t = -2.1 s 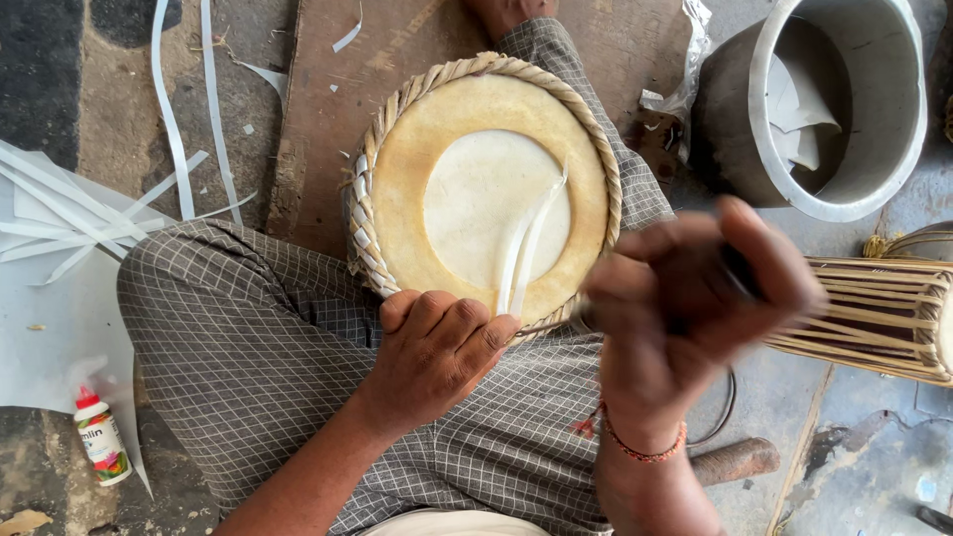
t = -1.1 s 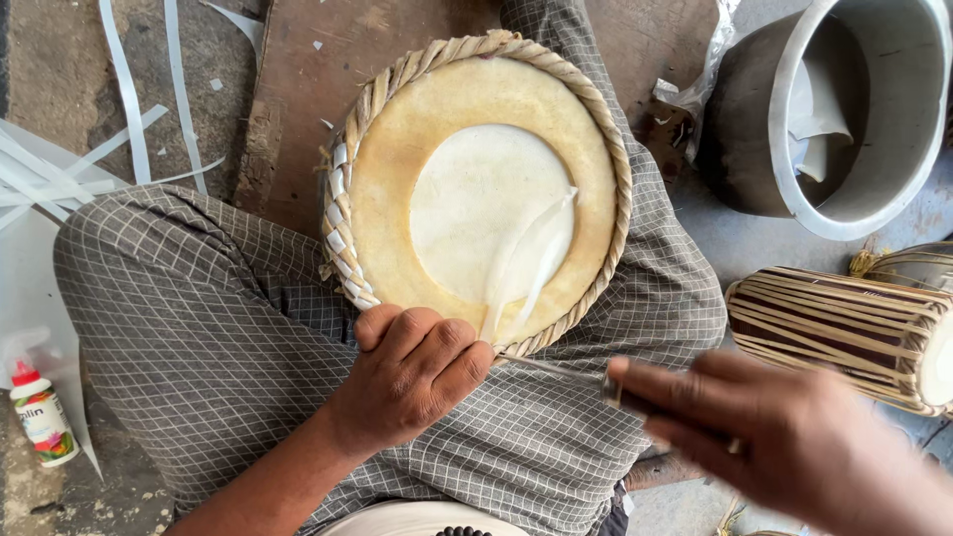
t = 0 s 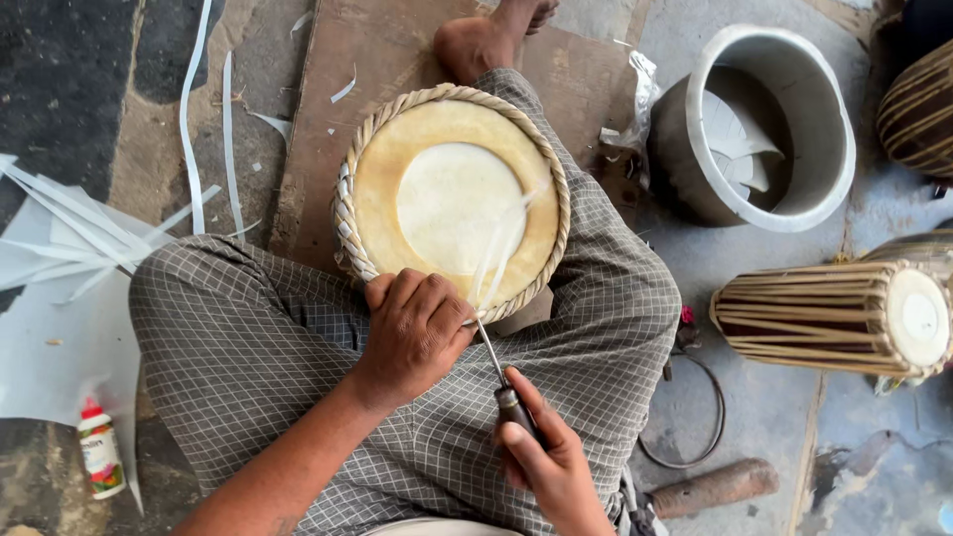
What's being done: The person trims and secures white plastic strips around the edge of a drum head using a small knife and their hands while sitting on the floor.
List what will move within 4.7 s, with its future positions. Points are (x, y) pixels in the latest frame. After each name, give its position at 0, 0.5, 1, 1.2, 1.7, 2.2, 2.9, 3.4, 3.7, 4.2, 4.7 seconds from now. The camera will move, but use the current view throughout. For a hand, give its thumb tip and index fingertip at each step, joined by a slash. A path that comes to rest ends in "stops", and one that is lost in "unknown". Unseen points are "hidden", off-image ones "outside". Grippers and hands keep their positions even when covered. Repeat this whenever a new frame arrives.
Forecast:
wooden-handled awl knife: (509, 402) (495, 392) (491, 398) (486, 401) (511, 421) (511, 421) (488, 391) (486, 389) (485, 389) (487, 436) (490, 476)
white plastic lacing strip: (482, 271) (482, 271) (482, 271) (481, 238) (493, 316) (487, 320) (459, 270) (458, 273) (465, 274) (504, 358) (473, 285)
left hand: (471, 321)/(467, 312) (475, 330)/(475, 317) (472, 323)/(470, 292) (482, 237)/(470, 219) (497, 339)/(504, 326) (512, 368)/(500, 368) (463, 287)/(448, 287) (462, 289)/(449, 287) (473, 288)/(457, 287) (473, 304)/(467, 293) (449, 323)/(459, 305)
right hand: (501, 429)/(508, 373) (502, 415)/(492, 365) (493, 416)/(490, 368) (485, 418)/(480, 368) (539, 354)/(515, 367) (519, 379)/(508, 345) (461, 418)/(483, 354) (463, 419)/(482, 356) (463, 417)/(480, 353) (535, 437)/(535, 386) (483, 386)/(493, 365)

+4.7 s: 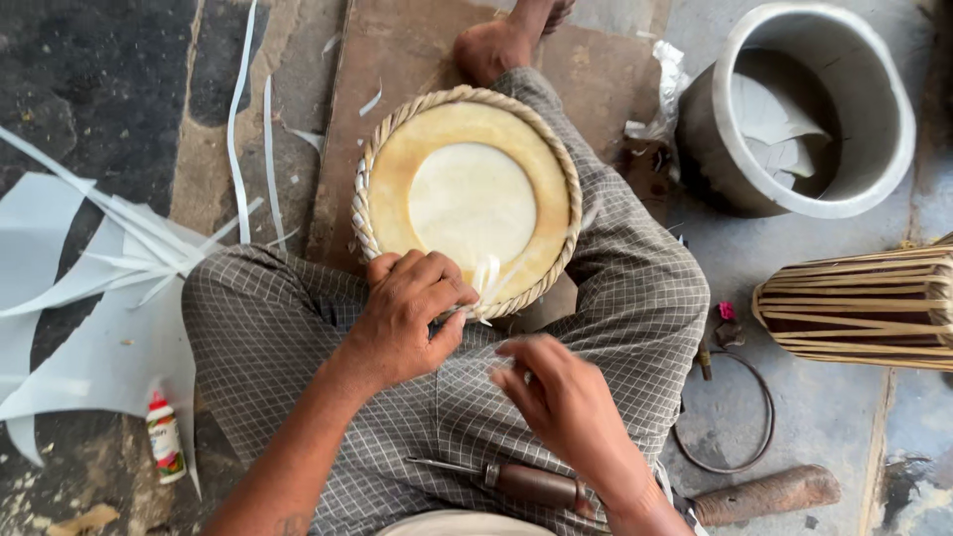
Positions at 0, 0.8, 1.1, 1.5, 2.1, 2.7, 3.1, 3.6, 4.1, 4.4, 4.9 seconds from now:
wooden-handled awl knife: (514, 479) (514, 479) (514, 479) (514, 479) (503, 475) hidden hidden hidden hidden outside outside
white plastic lacing strip: (485, 283) (528, 370) (541, 311) (551, 324) (508, 367) stops
left hand: (460, 319)/(469, 302) (477, 324)/(472, 292) (475, 319)/(472, 293) (478, 319)/(474, 304) (469, 343)/(470, 322) (474, 394)/(480, 394) (478, 402)/(482, 403) (483, 404)/(485, 404) (489, 408)/(490, 407) (488, 411)/(489, 410) (494, 416)/(493, 417)
right hand: (496, 381)/(507, 361) (487, 347)/(479, 330) (517, 331)/(492, 362) (544, 338)/(522, 380) (532, 505)/(522, 447) (512, 500)/(503, 483) (508, 496)/(495, 477) outside outside outside outside/(501, 535)

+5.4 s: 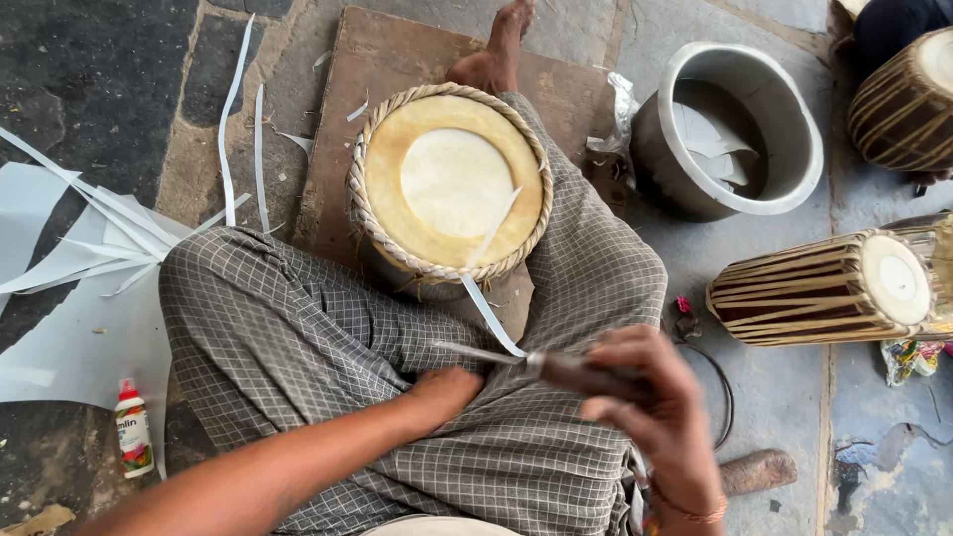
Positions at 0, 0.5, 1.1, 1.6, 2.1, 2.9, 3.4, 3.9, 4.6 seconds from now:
metal drum with cream skin head and braided rim: (450, 186) (456, 200) (462, 192) (463, 186) (456, 187) (457, 183) (469, 183) stops
wooden-handled awl knife: (558, 368) (612, 242) (547, 202) (563, 303) (549, 372) (504, 365) (518, 373) (518, 373) (512, 367)
white plastic lacing strip: (493, 231) (493, 231) (493, 231) (493, 231) (493, 231) (493, 231) (511, 328) (511, 295) (478, 249)
left hand: (474, 396)/(472, 395) (473, 306)/(470, 273) (477, 289)/(474, 279) (476, 290)/(474, 278) (473, 288)/(473, 278) (470, 284)/(468, 254) (491, 285)/(498, 276) (503, 293)/(493, 283) (468, 258)/(450, 260)
right hand: (582, 407)/(597, 356) (692, 226)/(714, 199) (616, 207)/(636, 195) (591, 344)/(600, 315) (555, 417)/(559, 363) (523, 371)/(496, 350) (532, 296)/(511, 319) (541, 329)/(517, 313) (499, 365)/(511, 314)

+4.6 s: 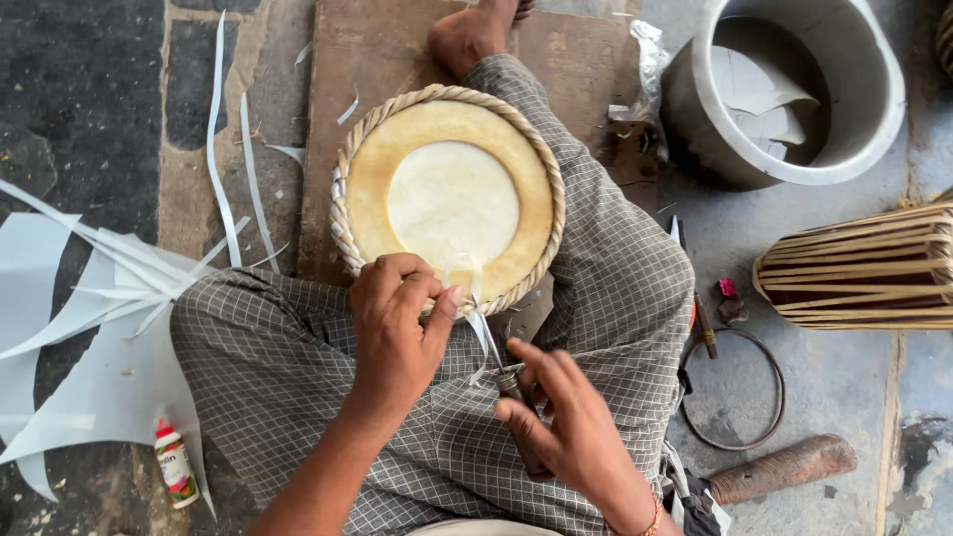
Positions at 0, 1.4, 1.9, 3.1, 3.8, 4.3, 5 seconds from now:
wooden-handled awl knife: (517, 402) (552, 498) (552, 498) (552, 498) (543, 467) (526, 302) (516, 270)
white plastic lacing strip: (471, 275) (474, 291) (504, 340) (509, 293) (500, 245) stops
left hand: (458, 292)/(438, 294) (459, 337)/(459, 309) (461, 332)/(461, 308) (461, 331)/(464, 307) (468, 220)/(441, 202) (462, 176)/(436, 183) (494, 193)/(447, 164)
right hand: (499, 407)/(513, 343) (513, 357)/(519, 355) (561, 363)/(557, 391) (539, 353)/(529, 382) (563, 496)/(541, 453) (522, 332)/(533, 269) (508, 295)/(517, 241)

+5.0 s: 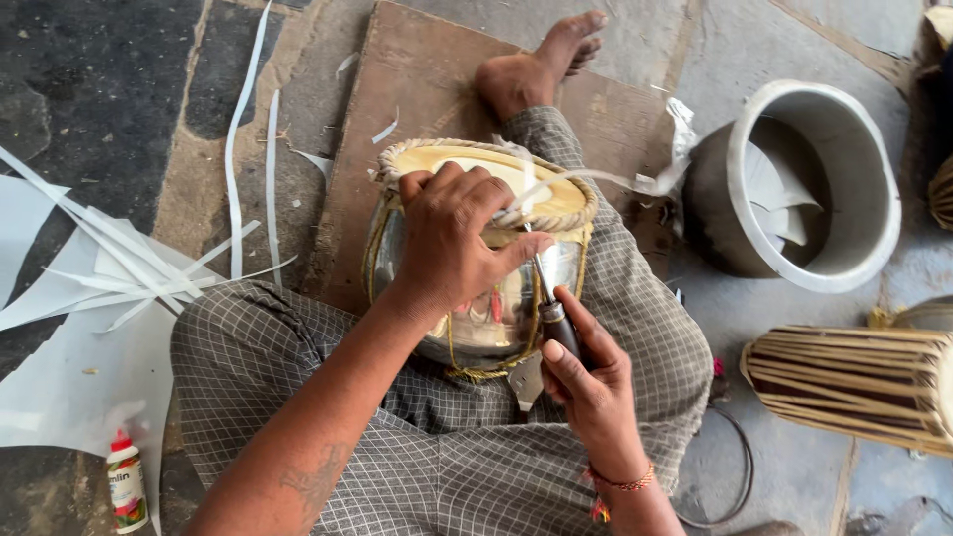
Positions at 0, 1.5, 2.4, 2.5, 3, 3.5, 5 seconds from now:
metal drum with cream skin head and braided rim: (479, 246) (510, 283) (517, 276) (517, 276) (517, 276) (504, 276) (486, 253)
wooden-handled awl knife: (555, 320) (543, 432) (543, 432) (543, 432) (543, 432) (530, 429) (571, 344)
white plastic lacing strip: (527, 182) (598, 381) (564, 361) (562, 360) (565, 365) (570, 363) (563, 340)
left hand: (552, 246)/(504, 210) (553, 348)/(540, 340) (546, 350)/(520, 345) (541, 348)/(520, 344) (540, 349)/(520, 343) (547, 335)/(521, 330) (525, 326)/(522, 296)
right hand: (547, 346)/(555, 290) (576, 373)/(577, 352) (593, 362)/(603, 330) (590, 361)/(596, 332) (578, 360)/(577, 339) (501, 446)/(512, 393) (521, 326)/(542, 324)

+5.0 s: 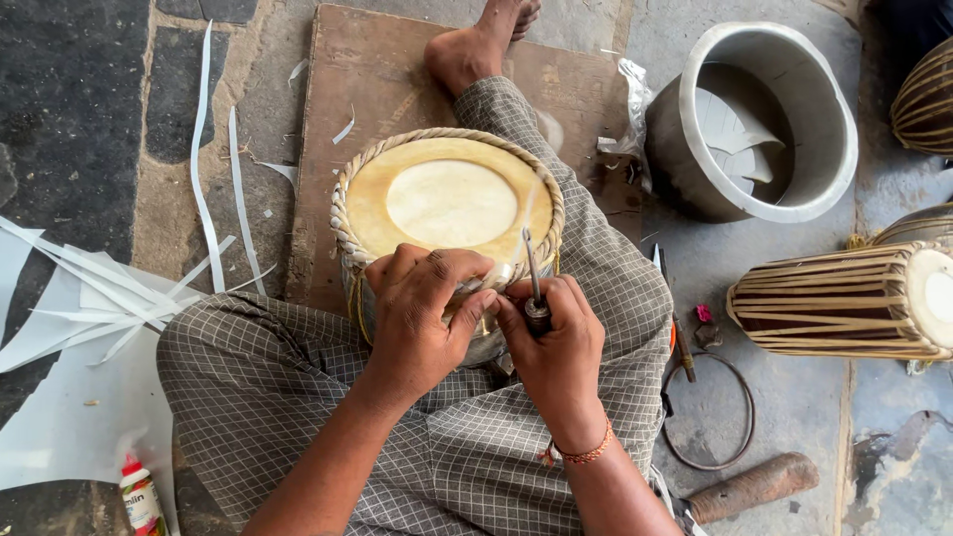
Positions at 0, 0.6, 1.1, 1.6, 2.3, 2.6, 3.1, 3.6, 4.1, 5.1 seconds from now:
metal drum with cream skin head and braided rim: (448, 228) (449, 239) (460, 227) (467, 205) (467, 241) (460, 240) (467, 239) (463, 230) (463, 229) (478, 258)
wooden-handled awl knife: (538, 305) (557, 346) (575, 310) (564, 315) (638, 371) (596, 373) (569, 356) (545, 336) (536, 332) (532, 429)
white plastic lacing strip: (496, 277) (512, 325) (605, 307) (550, 222) (606, 355) (606, 355) (606, 355) (606, 355) (606, 355) hidden
white plastic lacing strip: (530, 201) (530, 201) (530, 201) (530, 201) (530, 201) (530, 201) (530, 201) (530, 201) (530, 201) (550, 389)
left hand: (495, 295)/(486, 264) (494, 296)/(485, 266) (497, 291)/(491, 265) (499, 269)/(496, 264) (507, 291)/(493, 261) (494, 266)/(484, 233) (529, 279)/(491, 236) (529, 271)/(482, 237) (526, 265)/(483, 235) (518, 333)/(526, 333)
right hand: (494, 298)/(514, 293) (514, 349)/(515, 337) (534, 318)/(529, 320) (529, 321)/(528, 329) (614, 341)/(606, 309) (594, 412)/(594, 361) (565, 388)/(576, 328) (546, 369)/(556, 314) (535, 371)/(549, 311) (566, 351)/(529, 370)

